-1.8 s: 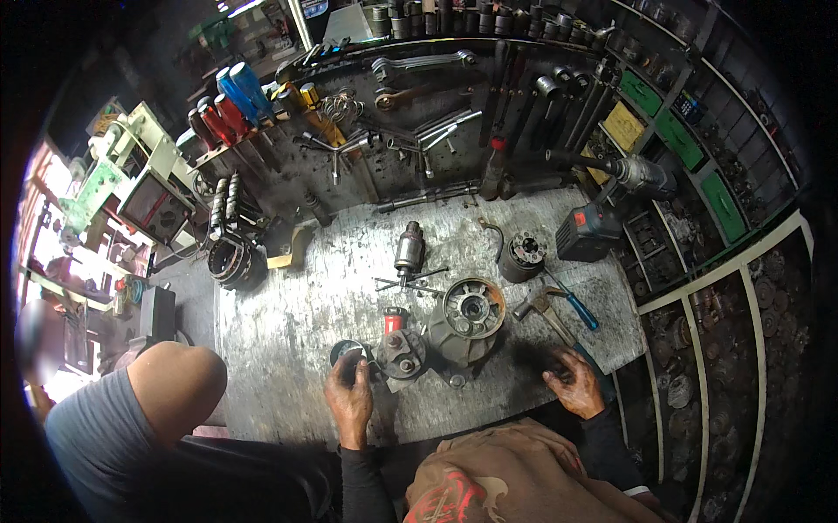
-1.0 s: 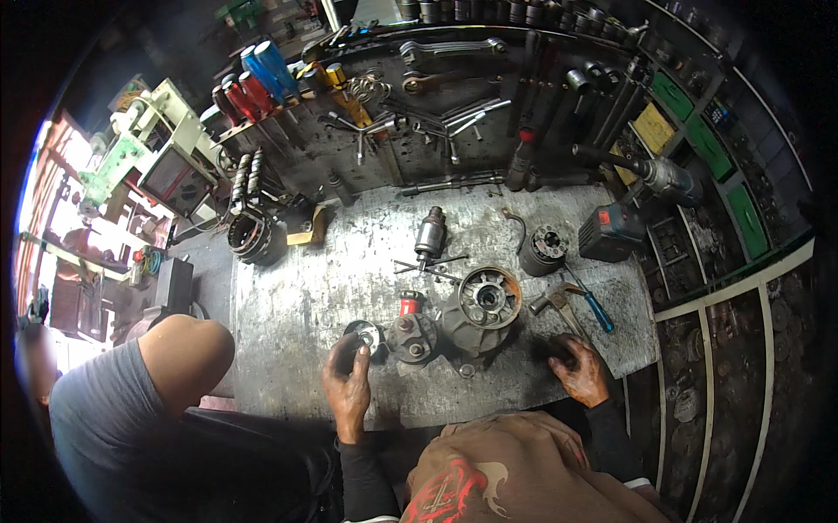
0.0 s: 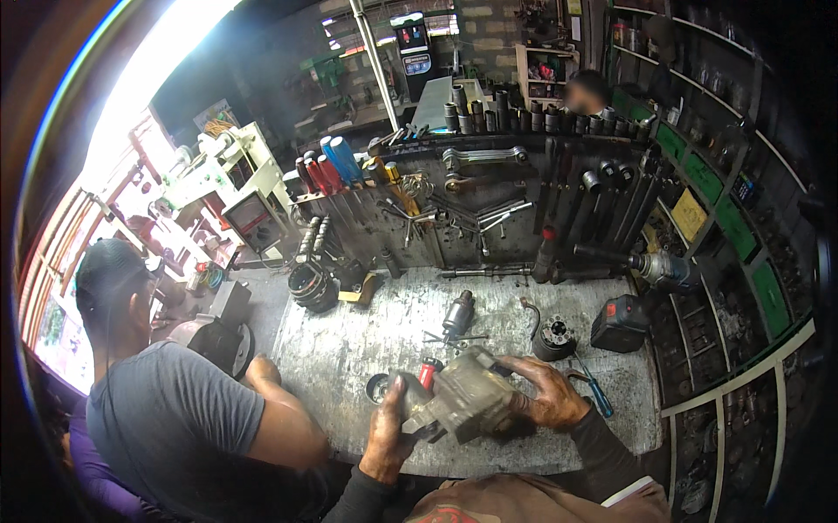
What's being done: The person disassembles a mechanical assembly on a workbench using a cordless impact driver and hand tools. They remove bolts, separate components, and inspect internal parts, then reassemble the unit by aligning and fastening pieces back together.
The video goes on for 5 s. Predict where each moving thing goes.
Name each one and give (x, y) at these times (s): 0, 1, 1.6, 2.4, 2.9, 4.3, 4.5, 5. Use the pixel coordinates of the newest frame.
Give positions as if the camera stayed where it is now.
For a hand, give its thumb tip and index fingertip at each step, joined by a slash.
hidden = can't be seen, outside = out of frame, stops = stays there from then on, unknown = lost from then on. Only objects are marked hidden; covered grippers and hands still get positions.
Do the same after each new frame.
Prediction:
starter motor housing with pinion gear: (469, 395) (457, 392) (450, 383) stops
short steel bit holder with bit: hidden hidden (545, 368) (551, 384) (551, 388) (543, 385) (549, 390) (558, 426)
left hand: (399, 379)/(418, 380) (395, 415)/(393, 418) (364, 310)/(364, 310) (389, 206)/(387, 196) (386, 271)/(385, 267) (293, 302)/(287, 290) (291, 251)/(287, 245) (303, 194)/(294, 192)
right hand: (502, 406)/(502, 357) (490, 406)/(502, 357) (532, 365)/(541, 339) (551, 387)/(560, 372) (543, 397)/(555, 388) (544, 403)/(544, 387) (541, 398)/(547, 382) (538, 426)/(554, 420)

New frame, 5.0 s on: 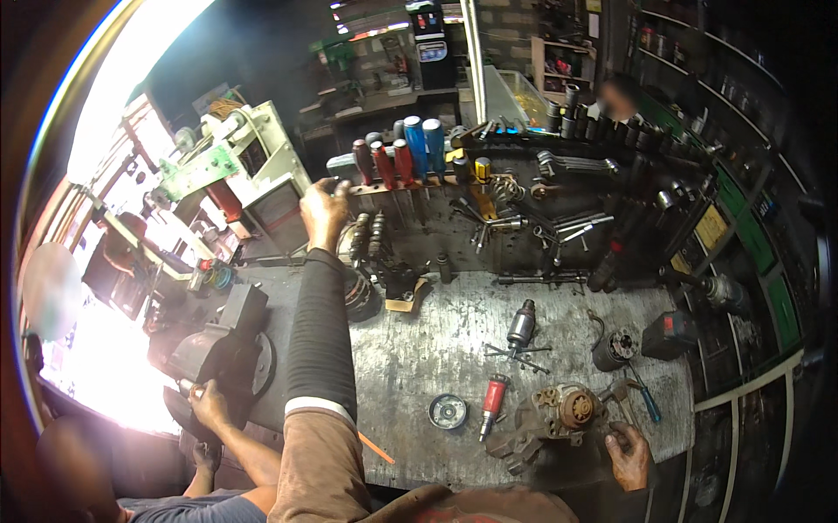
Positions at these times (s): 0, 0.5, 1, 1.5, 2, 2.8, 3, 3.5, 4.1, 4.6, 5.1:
claw hammer with blue grip: (626, 408) (626, 408) (626, 408) (626, 408) (626, 408) (659, 417) (650, 431) (620, 444) (623, 444) (689, 431) (632, 445)
short steel bit holder with bit: (618, 434) (616, 399) (552, 425) (535, 433) (539, 429) (535, 438) (538, 437) (538, 429) (536, 427) (546, 429) (530, 433)
left hand: (346, 184)/(332, 182) (484, 327)/(481, 299) (548, 449)/(514, 408) (530, 435)/(512, 410) (531, 433)/(527, 424) (530, 431)/(526, 426) (531, 431)/(527, 425) (540, 432)/(532, 421) (530, 428)/(533, 417) (532, 433)/(538, 419) (532, 434)/(531, 419)
right hand: (607, 437)/(615, 428) (614, 411)/(618, 389) (556, 430)/(556, 412) (554, 436)/(556, 423) (554, 441)/(553, 424) (646, 430)/(652, 417) (629, 455)/(633, 433) (596, 455)/(609, 428) (609, 457)/(627, 435) (650, 448)/(654, 431) (616, 449)/(629, 430)

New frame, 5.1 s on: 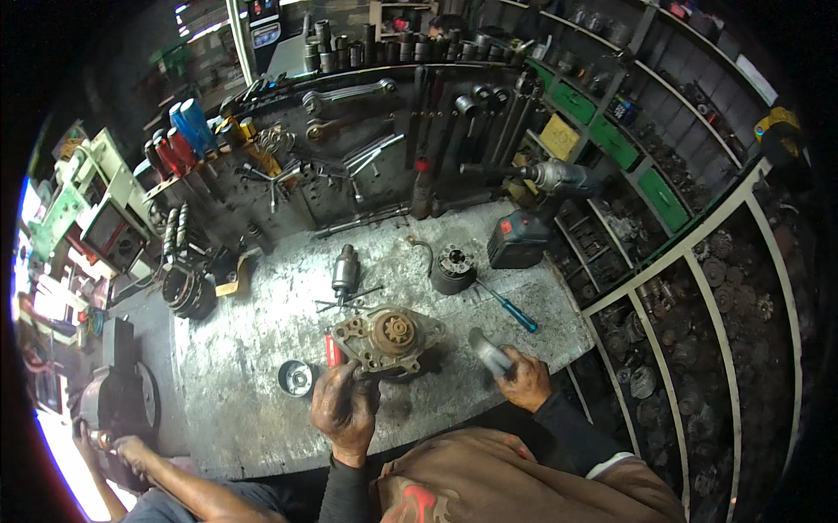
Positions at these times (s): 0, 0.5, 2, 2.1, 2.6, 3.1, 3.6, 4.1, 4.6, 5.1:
claw hammer with blue grip: (500, 362) (478, 336) stops
cordless impact driver: (547, 203) (547, 203) (543, 198) (541, 197) (542, 192) (548, 199) (558, 172) (569, 171) (575, 167) (580, 162)
long black socket extension: (487, 170) (487, 170) (273, 295) (275, 296) (295, 280) (299, 297) stops
left hand: (368, 378)/(355, 361) (316, 357)/(257, 322) (281, 291)/(276, 298) (284, 290)/(278, 296) (294, 281)/(281, 276) (301, 293)/(290, 298) (328, 203)/(324, 197) (324, 34)/(320, 23) (327, 51)/(332, 42) (323, 44)/(330, 45)
right hand: (496, 370)/(503, 348) (538, 257)/(549, 237) (548, 222)/(542, 217) (548, 222)/(543, 217) (547, 224)/(546, 209) (538, 232)/(536, 218) (539, 220)/(538, 208) (530, 224)/(527, 209) stops

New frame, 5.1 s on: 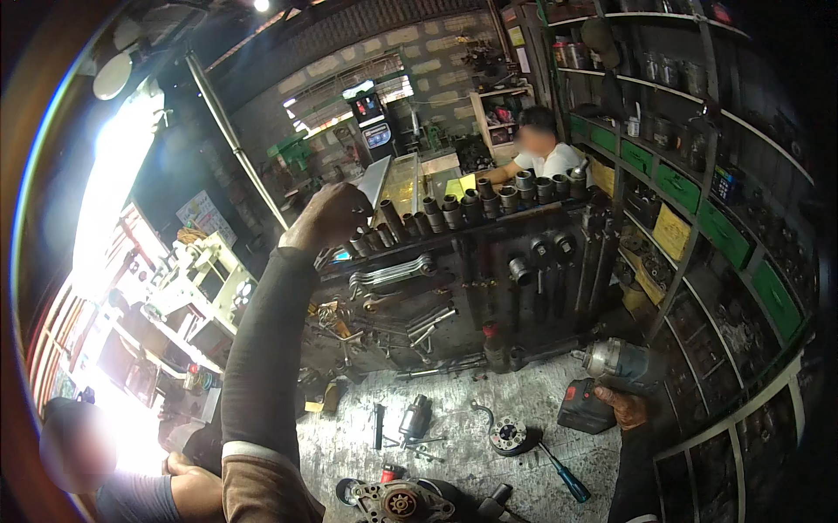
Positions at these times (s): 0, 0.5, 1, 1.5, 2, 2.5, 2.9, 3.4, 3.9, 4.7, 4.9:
starter motor housing with pinion gear: (398, 502) (398, 502) (398, 502) (398, 502) (398, 502) (398, 502) (398, 502) (398, 502) (398, 502) (444, 493) (443, 494)
cordless impact driver: (611, 380) (611, 384) (610, 382) (626, 387) (596, 506) outside outside outside outside (520, 507) (504, 511)
silver deep socket: hidden hidden hidden (552, 176) (485, 457) outside outside (436, 520) (431, 512) (479, 503) (477, 507)
left hand: (360, 216)/(371, 213) (362, 211)/(366, 192) (577, 171)/(571, 148) (554, 166)/(539, 172) (453, 475)/(460, 451) outside outside outside/(362, 518) outside/(360, 503) outside/(404, 504) outside/(403, 504)
right hand: (596, 391)/(601, 368) (592, 393)/(597, 368) (591, 393)/(591, 369) (601, 392)/(606, 375) outside/(560, 496) outside outside outside outside outside/(502, 516) outside/(490, 522)

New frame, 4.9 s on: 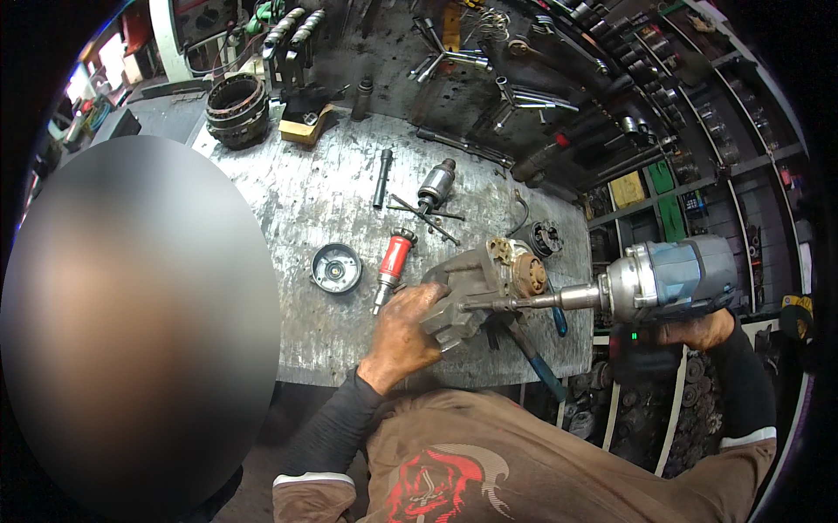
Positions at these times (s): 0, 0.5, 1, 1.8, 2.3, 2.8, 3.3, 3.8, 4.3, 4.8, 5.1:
starter motor housing with pinion gear: (484, 285) (487, 288) (488, 287) (507, 282) stops
cordless impact driver: (665, 290) (663, 299) (666, 309) (665, 312) (673, 297) (634, 277) stops
silver deep socket: (577, 297) (571, 295) (576, 303) (597, 304) (683, 246) (651, 228) (657, 233) stops
short steel bit holder with bit: (492, 303) (497, 307) (502, 310) (496, 302) (471, 304) (446, 306) (420, 308) (421, 201) (429, 187) (511, 351) (511, 331)
left hand: (440, 331)/(445, 290) (454, 333)/(445, 293) (437, 336)/(449, 293) (467, 326)/(484, 288) (451, 318)/(476, 285) (399, 277)/(403, 264) (426, 318)/(432, 301) (427, 211)/(423, 201) (442, 189)/(416, 180) (493, 363)/(505, 330) (469, 354)/(454, 294)
right hand: (645, 341)/(633, 305) (641, 362)/(631, 332) (648, 369)/(641, 339) (626, 363)/(619, 331) (653, 298)/(646, 291) (619, 270)/(610, 274) (616, 290)/(618, 282) (557, 354)/(563, 345) (529, 344)/(532, 332) (527, 359)/(534, 335) (528, 338)/(534, 325)

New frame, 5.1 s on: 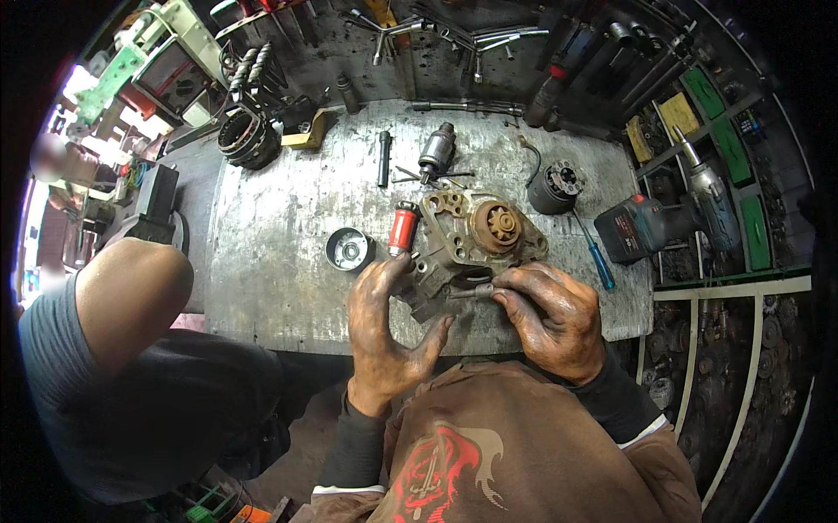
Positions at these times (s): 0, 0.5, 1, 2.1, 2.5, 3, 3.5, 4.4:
claw hammer with blue grip: hidden hidden hidden (594, 313) (590, 306) (629, 296) (582, 307) (562, 316)
short steel bit holder with bit: (477, 290) (469, 288) (474, 286) (480, 289) (481, 288) (482, 289) (474, 286) (441, 300)
left hand: (448, 317)/(404, 257) (458, 296)/(423, 243) (472, 297)/(463, 275) (461, 295)/(463, 277) (457, 297)/(464, 277) (457, 293)/(462, 277) (458, 292)/(461, 274) (439, 294)/(435, 287)
right hand: (503, 297)/(504, 281) (493, 289)/(496, 275) (488, 302)/(480, 279) (565, 340)/(579, 307) (580, 346)/(591, 313) (591, 343)/(602, 307) (566, 340)/(579, 303) (667, 230)/(672, 220)

